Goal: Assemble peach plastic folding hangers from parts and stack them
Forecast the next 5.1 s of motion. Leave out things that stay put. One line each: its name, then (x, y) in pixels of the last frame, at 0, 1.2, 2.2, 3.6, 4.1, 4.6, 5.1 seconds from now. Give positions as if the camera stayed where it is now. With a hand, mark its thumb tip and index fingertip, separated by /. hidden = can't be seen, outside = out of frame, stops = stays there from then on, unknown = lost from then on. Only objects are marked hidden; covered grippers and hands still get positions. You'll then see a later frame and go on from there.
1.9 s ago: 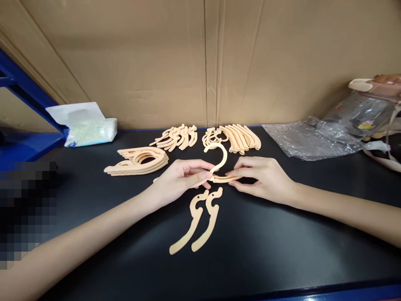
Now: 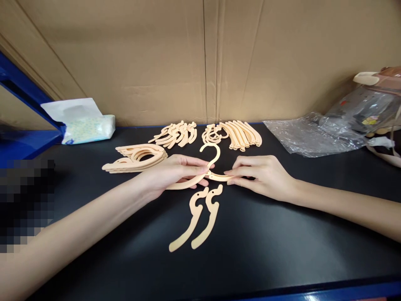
peach folding hanger body with hook: (208, 171) (209, 172) (224, 141) (236, 190) (235, 185) (244, 192) (256, 201)
peach notched hanger extension piece: (212, 215) (212, 215) (212, 215) (212, 215) (212, 215) (213, 216) (227, 208)
left hand: (212, 170)/(214, 170) (215, 171)/(215, 170) (207, 166)/(209, 159) (209, 179)/(218, 179) (224, 217)/(226, 205) (228, 238)/(225, 199) (223, 222)/(230, 207)
right hand: (230, 181)/(225, 177) (232, 183)/(225, 181) (237, 153)/(239, 151) (232, 186)/(244, 186) (233, 187)/(253, 192) (233, 188)/(222, 176) (231, 188)/(235, 190)

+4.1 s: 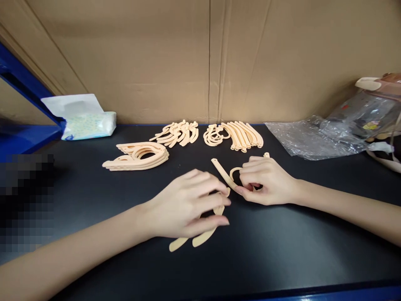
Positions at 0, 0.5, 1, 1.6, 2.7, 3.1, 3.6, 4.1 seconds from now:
peach folding hanger body with hook: (237, 186) (247, 192) (259, 202) (244, 183) (231, 188) (230, 188) (231, 190) (232, 192)
peach notched hanger extension piece: (216, 214) (216, 216) (230, 208) (224, 194) (205, 189) (208, 187) (210, 191) (215, 195)
left hand: (226, 217)/(228, 205) (230, 238)/(227, 199) (225, 222)/(232, 207) (220, 196)/(223, 187) (213, 188)/(205, 197) (220, 195)/(203, 195) (221, 196)/(207, 196) (221, 195)/(208, 200)
right hand: (235, 187)/(256, 193) (236, 188)/(225, 176) (234, 188)/(237, 190) (236, 191)/(228, 192) (233, 195)/(232, 194) (233, 196)/(232, 195) (232, 199)/(231, 197) (233, 199)/(231, 197)

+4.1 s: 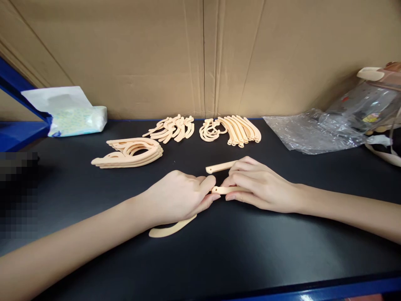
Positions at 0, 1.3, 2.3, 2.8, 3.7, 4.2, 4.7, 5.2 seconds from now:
peach folding hanger body with hook: (227, 189) (233, 185) (241, 203) (238, 195) (227, 181) (226, 181) (210, 198) (201, 183)
peach notched hanger extension piece: (209, 192) hidden (194, 155) (195, 168) (204, 168) (209, 164) (214, 160) (210, 162)
left hand: (215, 193)/(202, 198) (212, 191)/(215, 184) (190, 164)/(199, 170) (205, 177)/(206, 164) (210, 187)/(211, 162) (206, 179)/(208, 180) (204, 173)/(211, 169) (207, 175)/(205, 161)
right hand: (228, 196)/(226, 194) (226, 194)/(228, 191) (234, 170)/(227, 174) (235, 159)/(228, 163) (235, 163)/(229, 157) (232, 166)/(229, 160) (231, 184)/(217, 177) (230, 201)/(222, 193)

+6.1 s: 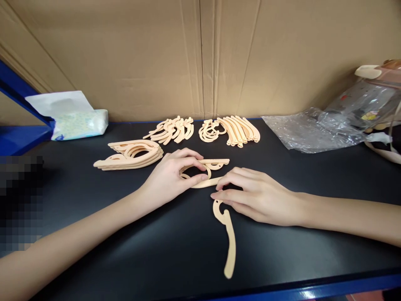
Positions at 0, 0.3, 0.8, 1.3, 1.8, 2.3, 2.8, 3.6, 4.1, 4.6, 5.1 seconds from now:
peach folding hanger body with hook: (202, 182) (202, 185) (201, 185) (206, 178) (206, 183) (207, 181) (202, 192) (184, 170) stops
peach notched hanger extension piece: (212, 166) (212, 163) (209, 157) (212, 162) (206, 154) (205, 155) (202, 155) (189, 151) (189, 151) (191, 151) (194, 154)
peach notched hanger extension piece: (227, 226) (239, 221) (233, 208) (231, 202) (231, 206) (235, 199) (243, 174) (244, 176) (228, 179) (241, 180) (238, 188)
left hand: (207, 174)/(206, 173) (209, 177)/(206, 168) (210, 179)/(203, 162) (205, 172)/(207, 167) (205, 176)/(206, 159) (212, 192)/(215, 183) (218, 202)/(203, 186) (214, 190)/(209, 187) (214, 189)/(212, 188) (214, 190)/(211, 194) (216, 192)/(210, 196)
right hand: (226, 201)/(217, 199) (226, 212)/(214, 199) (225, 215)/(231, 209) (225, 210)/(218, 202) (225, 215)/(218, 207) (223, 208)/(223, 195) (232, 177)/(235, 180) (228, 179)/(234, 184) (229, 180)/(238, 190) (227, 189)/(234, 195) (228, 195)/(233, 196)

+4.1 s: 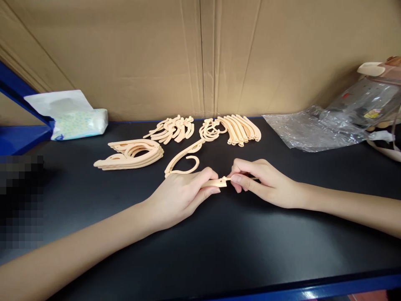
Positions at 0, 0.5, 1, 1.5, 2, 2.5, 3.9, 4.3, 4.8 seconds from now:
peach folding hanger body with hook: (185, 171) (185, 172) (185, 173) (185, 173) (210, 191) (190, 191) (187, 187) (187, 187) (194, 195)
peach notched hanger extension piece: (190, 150) (192, 150) (196, 153) (196, 155) (200, 153) (202, 154) (192, 153) (193, 154) (207, 165)
peach notched hanger extension piece: (231, 178) (244, 179) (241, 188) (236, 192) (242, 192) (231, 194) (209, 198) (214, 202) (216, 196)
left hand: (215, 188)/(213, 187) (216, 190)/(213, 193) (218, 191)/(212, 196) (219, 193)/(213, 198) (212, 183)/(212, 182) (204, 168)/(201, 154) (191, 157)/(194, 150) (192, 157)/(196, 151) (201, 169)/(208, 161)
right hand: (231, 179)/(240, 190) (230, 188)/(236, 195) (230, 194)/(235, 196) (231, 196)/(240, 201) (229, 199)/(239, 198) (229, 200)/(225, 200) (232, 220)/(218, 209) (238, 208)/(218, 211) (239, 193)/(220, 198)

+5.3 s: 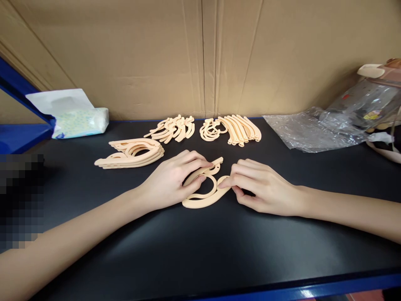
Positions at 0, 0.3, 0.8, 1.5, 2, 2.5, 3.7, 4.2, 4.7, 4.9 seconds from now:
peach folding hanger body with hook: (199, 196) (202, 197) (233, 205) (230, 192) (224, 182) (223, 176) (132, 143) stops
peach notched hanger extension piece: (211, 171) (209, 172) (231, 181) (218, 177) (215, 169) (213, 166) (121, 138) stops
peach notched hanger extension piece: (217, 188) (217, 189) (216, 194) (215, 191) (213, 185) (212, 180) (117, 150) stops
left hand: (205, 175)/(216, 167) (200, 172)/(214, 168) (205, 190)/(220, 175) (214, 203)/(224, 169) (212, 196)/(220, 170) (211, 189)/(215, 161) (118, 147)/(119, 131) (118, 155)/(122, 137) (120, 158)/(123, 134) (118, 157)/(123, 133)
right hand: (237, 186)/(224, 190) (237, 182)/(223, 184) (236, 172)/(226, 163) (231, 179)/(232, 186) (227, 188)/(222, 187) (233, 178)/(227, 174) (230, 183)/(222, 183) (229, 184)/(223, 186) stops

